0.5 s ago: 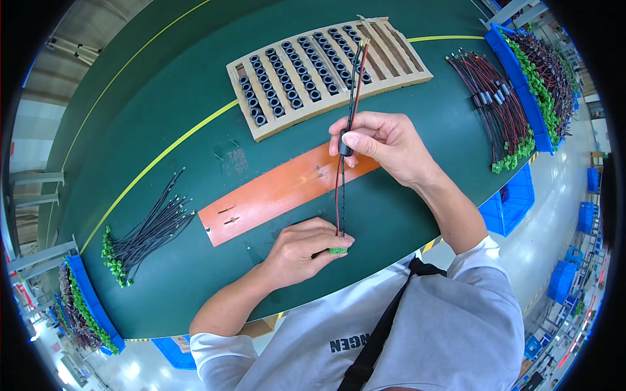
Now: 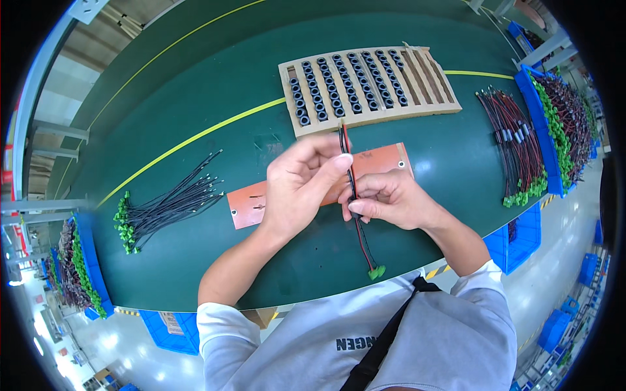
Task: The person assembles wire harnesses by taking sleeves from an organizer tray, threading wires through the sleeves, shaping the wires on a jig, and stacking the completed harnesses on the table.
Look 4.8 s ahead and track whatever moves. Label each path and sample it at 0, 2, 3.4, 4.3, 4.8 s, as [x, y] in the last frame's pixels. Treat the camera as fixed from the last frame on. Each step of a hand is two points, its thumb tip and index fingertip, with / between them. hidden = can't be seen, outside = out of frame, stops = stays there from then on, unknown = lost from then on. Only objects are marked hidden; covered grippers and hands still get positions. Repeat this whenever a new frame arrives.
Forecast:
red and black wire harness with sleeve and green connector: [354, 198] [361, 187] [355, 187] [501, 159] [532, 134]
left hand: [332, 149]/[330, 123] [313, 123]/[334, 143] [313, 121]/[335, 132] [264, 116]/[287, 122] [359, 184]/[363, 185]
right hand: [352, 206]/[339, 201] [357, 179]/[346, 184] [353, 192]/[339, 185] [499, 173]/[498, 160] [527, 126]/[530, 125]

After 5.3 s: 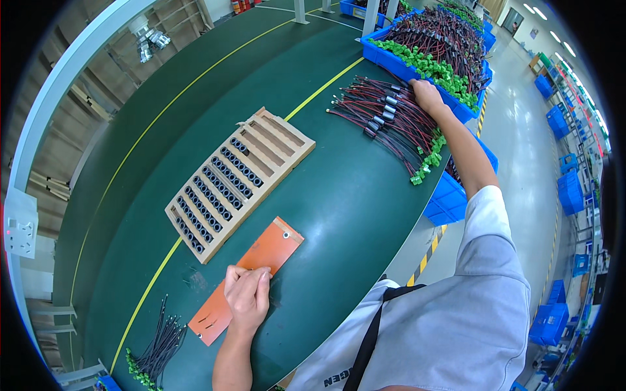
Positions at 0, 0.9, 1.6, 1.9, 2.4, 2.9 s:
left hand: [264, 272]/[267, 271] [266, 271]/[267, 269] [271, 271]/[272, 270] [273, 271]/[269, 268] [182, 339]/[176, 337] [172, 345]/[147, 334]
right hand: [414, 89]/[413, 88] [418, 97]/[419, 94] [419, 87]/[420, 85] [415, 94]/[412, 90] [417, 93]/[409, 84] [185, 311]/[169, 281]

